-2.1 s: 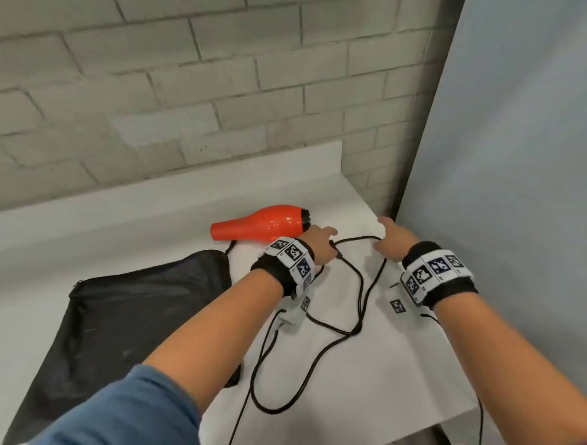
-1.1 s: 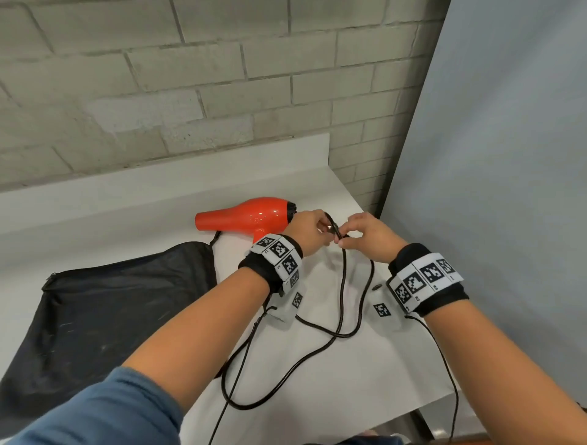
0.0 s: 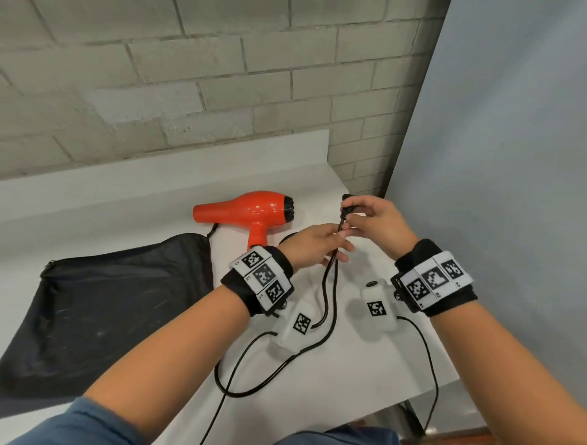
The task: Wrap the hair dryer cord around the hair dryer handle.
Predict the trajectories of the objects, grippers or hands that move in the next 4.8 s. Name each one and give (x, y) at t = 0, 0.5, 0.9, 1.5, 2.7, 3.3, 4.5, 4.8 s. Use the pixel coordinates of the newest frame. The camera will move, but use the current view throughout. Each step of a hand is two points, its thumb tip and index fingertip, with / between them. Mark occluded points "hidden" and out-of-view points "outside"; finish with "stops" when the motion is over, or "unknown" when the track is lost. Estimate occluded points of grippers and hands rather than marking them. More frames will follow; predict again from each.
red hair dryer: (255, 210) (255, 210) (255, 210) (255, 210) (253, 212) (255, 211) (275, 257) (272, 267)
black power cord with plug: (332, 317) (333, 314) (333, 301) (329, 322) (348, 371) (338, 380) (296, 329) (292, 331)
left hand: (346, 231)/(356, 236) (303, 231)/(314, 236) (309, 192)/(324, 200) (312, 272)/(317, 276) (268, 257)/(246, 242) (278, 232)/(271, 223) (263, 297)/(252, 288) (261, 280)/(251, 244)
right hand: (349, 217)/(341, 208) (328, 235)/(334, 243) (383, 244)/(386, 232) (355, 260)/(363, 225) (308, 303)/(300, 295) (254, 262)/(260, 229) (295, 198)/(290, 180) (283, 205)/(281, 179)

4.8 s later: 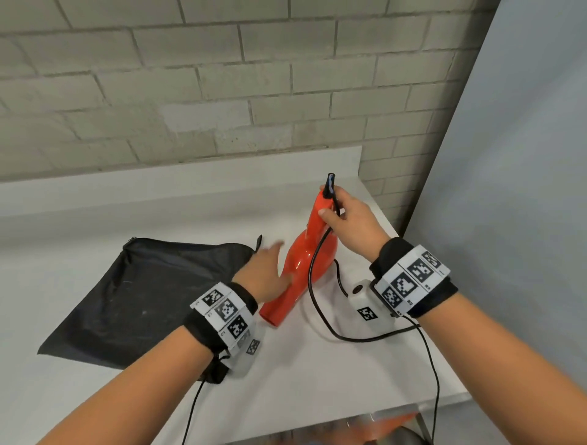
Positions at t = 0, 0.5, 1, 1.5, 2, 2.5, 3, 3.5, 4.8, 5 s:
black power cord with plug: (321, 314) (326, 309) (368, 224) (327, 158) (318, 202) (323, 179) (323, 171) (305, 172) (317, 179) (313, 176)
left hand: (293, 273)/(285, 241) (336, 201)/(337, 194) (341, 158)/(343, 172) (330, 140)/(356, 142) (309, 131)/(327, 137) (316, 134)/(337, 171) (309, 151)/(320, 162) (301, 148)/(322, 146) (310, 155)/(324, 175) (301, 156)/(324, 165)
right hand: (319, 206)/(318, 184) (341, 218)/(333, 224) (366, 169)/(355, 176) (321, 187)/(318, 189) (330, 217)/(323, 215) (321, 144)/(317, 158) (335, 150)/(323, 160) (315, 229)/(304, 207) (332, 161)/(320, 172) (321, 194)/(314, 192)

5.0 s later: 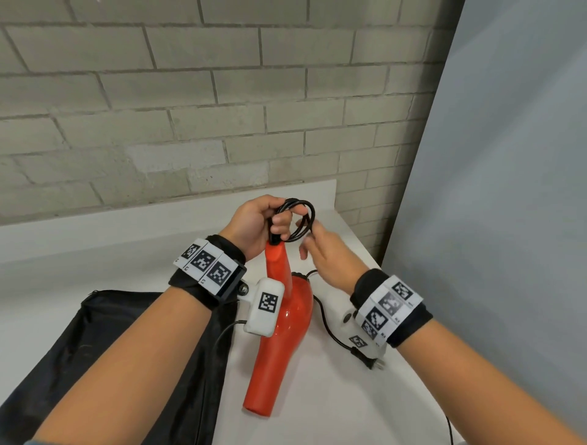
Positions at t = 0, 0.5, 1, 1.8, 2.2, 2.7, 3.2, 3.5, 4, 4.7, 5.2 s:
red hair dryer: (290, 317) (293, 320) (300, 330) (295, 323) (297, 322) (299, 326) (304, 327) (307, 326) (316, 328) (299, 331) (292, 331)
black power cord with plug: (295, 219) (289, 208) (309, 226) (295, 220) (296, 223) (300, 225) (307, 226) (311, 224) (323, 224) (306, 230) (301, 229)
left hand: (283, 200)/(308, 211) (285, 195)/(303, 191) (297, 187)/(329, 228) (286, 200)/(298, 196) (283, 207)/(297, 196) (284, 205)/(299, 199) (294, 209)/(310, 201) (297, 207)/(312, 199) (306, 205)/(317, 196) (301, 213)/(313, 199) (292, 211)/(311, 211)
right hand: (304, 237)/(296, 235) (297, 259)/(300, 256) (303, 196)/(314, 196) (304, 215)/(297, 215) (302, 216)/(296, 215) (351, 284)/(349, 289) (357, 350)/(358, 337) (366, 283)/(367, 292) (337, 231)/(346, 226) (311, 225)/(314, 228) (307, 226)/(300, 207)

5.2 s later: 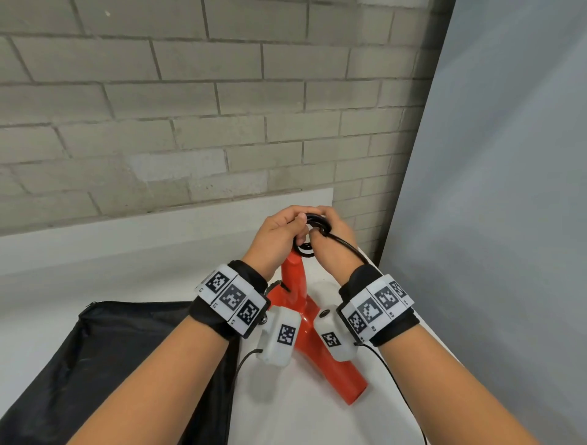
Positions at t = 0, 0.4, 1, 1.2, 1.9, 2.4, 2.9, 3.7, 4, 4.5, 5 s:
black power cord with plug: (311, 231) (310, 232) (301, 232) (295, 229) (308, 236) (293, 237) (300, 238) (301, 239) (301, 240) stops
left hand: (303, 213)/(323, 212) (305, 206)/(307, 229) (290, 204)/(292, 222) (282, 202)/(285, 220) (298, 207)/(308, 219) (281, 208)/(288, 217) (295, 209)/(307, 221) (295, 206)/(307, 219) (298, 209)/(305, 221) (298, 211)/(304, 222) (303, 222)/(307, 226)
right hand: (315, 229)/(308, 211) (309, 224)/(297, 219) (319, 270)/(325, 245) (303, 296)/(305, 257) (311, 244)/(301, 243) (349, 278)/(349, 256) (322, 263)/(318, 270) (320, 266)/(315, 276) (323, 284)/(319, 279) (308, 249)/(307, 263) (334, 242)/(330, 244)

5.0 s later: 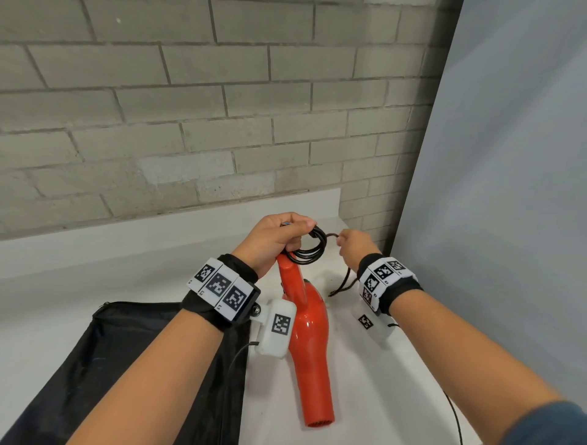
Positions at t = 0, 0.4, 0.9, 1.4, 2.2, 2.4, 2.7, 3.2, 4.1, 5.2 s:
black power cord with plug: (307, 245) (304, 241) (314, 238) (310, 230) (310, 231) (308, 231) (312, 232) (317, 232) (318, 235) (314, 237)
left hand: (312, 223)/(315, 227) (309, 225)/(311, 221) (314, 216)/(321, 220) (302, 205)/(306, 223) (310, 207)/(312, 220) (306, 206)/(308, 220) (308, 205)/(308, 222) (312, 203)/(314, 222) (316, 210)/(329, 213) (308, 207)/(317, 223)
right hand: (342, 243)/(338, 245) (315, 248)/(306, 254) (319, 189)/(317, 199) (317, 242)/(306, 231) (371, 301)/(385, 296) (384, 288)/(384, 288) (395, 251)/(380, 244) (339, 244)/(338, 248) (324, 224)/(326, 202) (314, 244)/(310, 254)

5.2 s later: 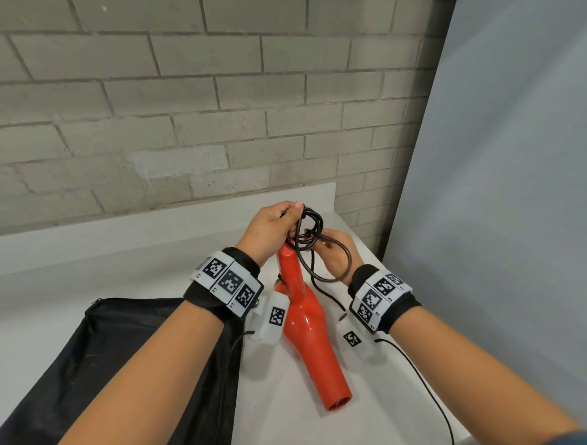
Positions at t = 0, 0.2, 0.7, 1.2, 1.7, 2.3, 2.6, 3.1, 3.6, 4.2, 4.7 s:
black power cord with plug: (307, 231) (304, 234) (303, 234) (296, 233) (303, 232) (309, 232) (313, 234) (306, 231) (300, 218) (305, 221) (308, 228)
left hand: (301, 200)/(310, 217) (300, 198)/(292, 229) (304, 203)/(309, 226) (302, 217)/(303, 212) (303, 207)/(313, 213) (306, 205)/(315, 207) (309, 205)/(318, 207) (300, 202)/(313, 206) (289, 189)/(304, 188) (293, 189)/(311, 193) (300, 195)/(318, 202)
right hand: (307, 239)/(303, 248) (323, 272)/(322, 274) (303, 234)/(297, 233) (306, 238)/(296, 237) (317, 191)/(313, 195) (355, 215)/(357, 191) (386, 320)/(388, 302) (401, 308)/(398, 301) (369, 268)/(363, 275) (323, 226)/(330, 218) (314, 229)/(330, 224)

